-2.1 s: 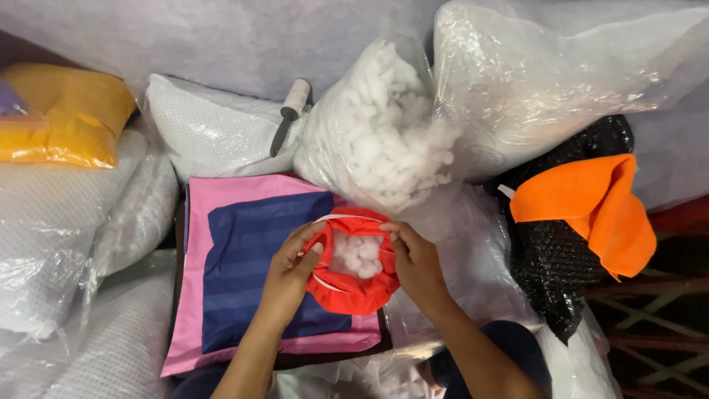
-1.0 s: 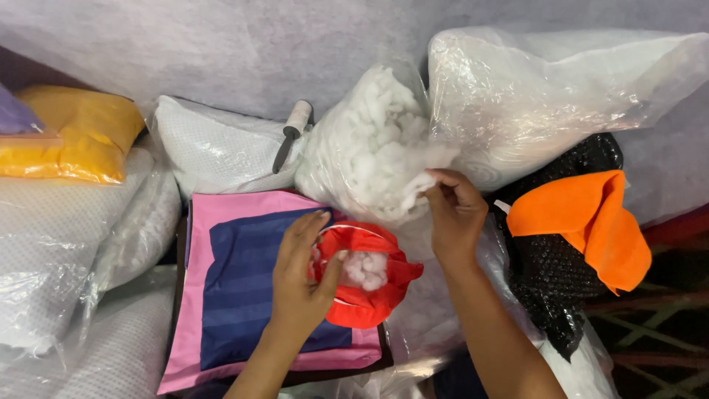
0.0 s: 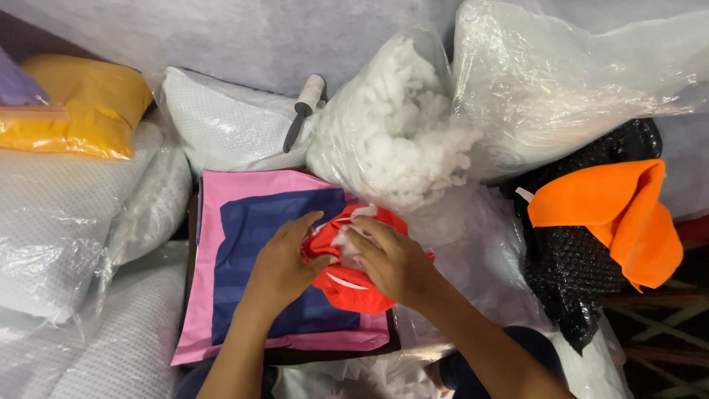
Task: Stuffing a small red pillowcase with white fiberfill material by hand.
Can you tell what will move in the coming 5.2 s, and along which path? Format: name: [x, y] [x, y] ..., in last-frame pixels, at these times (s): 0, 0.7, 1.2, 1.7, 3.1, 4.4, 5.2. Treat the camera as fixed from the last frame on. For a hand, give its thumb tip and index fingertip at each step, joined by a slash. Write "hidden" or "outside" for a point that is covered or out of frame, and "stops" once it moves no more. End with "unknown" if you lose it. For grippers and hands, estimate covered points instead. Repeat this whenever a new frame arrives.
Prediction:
left hand: [329, 261]/[321, 212] [332, 243]/[326, 216] [326, 241]/[345, 242] [324, 240]/[341, 235] [314, 226]/[318, 232] [401, 182]/[437, 136] [395, 123]/[400, 120]
right hand: [355, 254]/[344, 231] [400, 205]/[394, 190] [418, 169]/[416, 167] [408, 165]/[404, 158] [362, 265]/[347, 267] [426, 173]/[426, 169] [514, 198]/[530, 203]

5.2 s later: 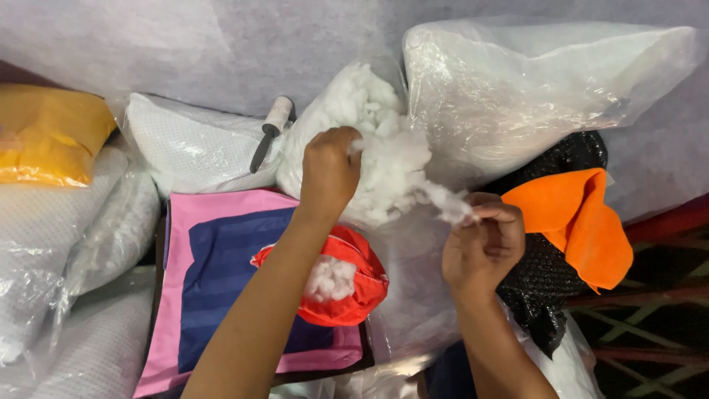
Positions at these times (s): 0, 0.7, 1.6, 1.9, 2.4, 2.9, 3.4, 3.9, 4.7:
small red pillowcase: [332, 277] [320, 278] [327, 279] [321, 276] [313, 276] [317, 273] [319, 270] [308, 274] [324, 270]
white fiberfill tuft: [452, 205] [316, 271] hidden hidden hidden hidden hidden hidden hidden
white fiberfill tuft: [357, 145] [304, 138] [303, 269] hidden hidden hidden hidden hidden hidden
left hand: [354, 142]/[357, 140] [332, 131]/[320, 118] [307, 265]/[311, 255] [298, 274]/[304, 257] [299, 297]/[276, 229] [284, 271]/[275, 249] [291, 278]/[275, 234] [276, 271]/[260, 236] [306, 283]/[313, 256]
right hand: [464, 211]/[478, 216] [329, 274]/[322, 263] [362, 256]/[350, 228] [345, 264]/[338, 255] [333, 274]/[328, 256] [315, 286]/[298, 275] [310, 297]/[295, 291] [333, 295]/[333, 287] [355, 265]/[363, 248]

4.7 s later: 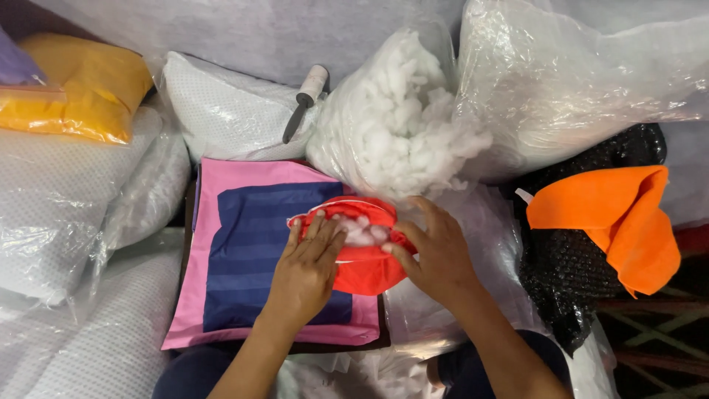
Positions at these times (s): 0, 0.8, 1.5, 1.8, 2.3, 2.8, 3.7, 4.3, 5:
white fiberfill tuft: hidden hidden [496, 163] [409, 223] [375, 220] hidden hidden hidden hidden
left hand: [336, 257]/[344, 231] [362, 267]/[376, 249] [366, 267]/[373, 254] [347, 253]/[349, 240] [377, 275]/[380, 241] [397, 286]/[388, 247] [330, 255]/[327, 237] [327, 229]/[321, 216] [324, 236]/[319, 220]
right hand: [387, 244]/[396, 227] [466, 182]/[481, 165] [489, 168]/[501, 164] [424, 233]/[431, 219] [405, 233]/[412, 215] [402, 250]/[399, 252] [420, 248]/[414, 243] [365, 269]/[362, 237] [352, 280]/[349, 248]

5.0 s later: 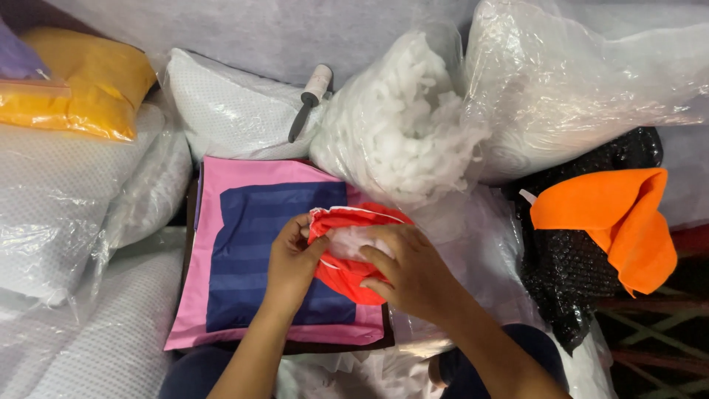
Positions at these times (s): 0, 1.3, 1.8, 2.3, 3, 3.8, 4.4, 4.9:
small red pillowcase: [357, 252] [361, 245] [362, 242] [362, 242] [362, 242] [363, 244] [371, 248] [370, 246]
white fiberfill tuft: hidden hidden hidden [459, 159] [391, 219] hidden hidden hidden
left hand: [333, 235]/[327, 219] [317, 239]/[306, 219] unknown
right hand: [361, 280]/[359, 248] [421, 212]/[422, 205] [439, 166]/[447, 155] [449, 159]/[458, 152] [410, 217]/[404, 199] [375, 266]/[378, 260] [406, 243]/[410, 228] [426, 235]/[412, 227]

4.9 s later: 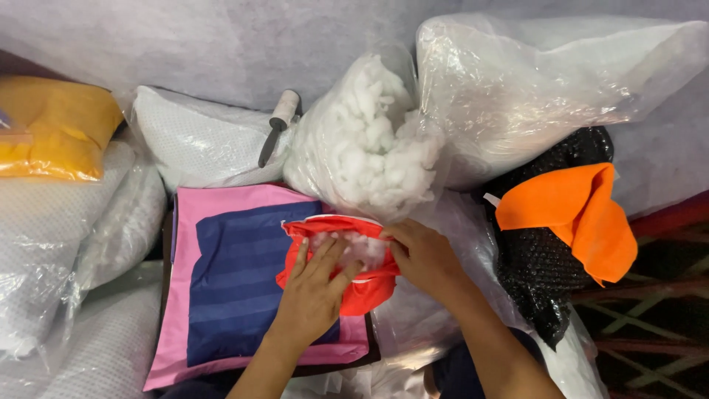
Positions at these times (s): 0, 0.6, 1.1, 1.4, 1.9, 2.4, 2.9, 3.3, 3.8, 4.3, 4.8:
white fiberfill tuft: hidden hidden hidden [429, 196] [418, 183] [364, 235] [356, 248] hidden hidden hidden hidden
left hand: [343, 279]/[354, 260] [349, 284]/[364, 260] [332, 273]/[351, 257] [376, 220]/[386, 186] [414, 204]/[413, 167] [350, 261]/[350, 250] [340, 275]/[340, 249] [340, 277]/[344, 262] [344, 273]/[345, 259] [347, 260]/[346, 237] [397, 191]/[401, 167]
right hand: [396, 245]/[382, 238] [414, 191]/[414, 176] [417, 192]/[412, 184] [420, 191]/[418, 186] [426, 194]/[429, 182] [383, 239]/[373, 234] [370, 271]/[368, 265] [370, 267]/[359, 273] [409, 204]/[410, 183] [426, 185]/[430, 176] [420, 189]/[424, 178]

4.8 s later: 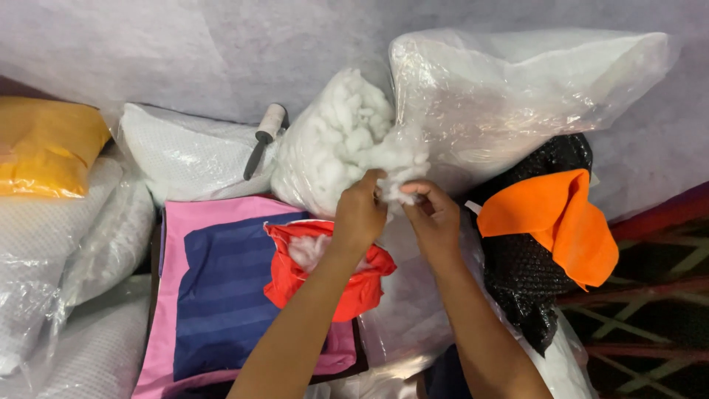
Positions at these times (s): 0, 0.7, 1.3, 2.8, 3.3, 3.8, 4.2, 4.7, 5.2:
small red pillowcase: [329, 269] [329, 269] [329, 269] [323, 262] [319, 267] [309, 261] stops
white fiberfill tuft: hidden [445, 178] [468, 163] [370, 219] hidden hidden hidden hidden hidden
white fiberfill tuft: hidden hidden [318, 154] [290, 261] [293, 265] [262, 256] [263, 258] [239, 256] [269, 251]
left hand: [380, 195]/[383, 172] [393, 209]/[388, 153] [338, 153]/[331, 133] [296, 259]/[298, 249] [296, 258]/[296, 245] [277, 256]/[270, 241] [285, 259]/[273, 245] [266, 260]/[251, 243] [268, 266]/[250, 252]
right hand: [401, 194]/[404, 183] [444, 178]/[451, 174] [461, 170]/[473, 174] [371, 228]/[366, 214] [316, 260]/[304, 252] [305, 297]/[293, 273] [311, 295]/[305, 264] [337, 282]/[335, 258] [333, 284]/[323, 254]

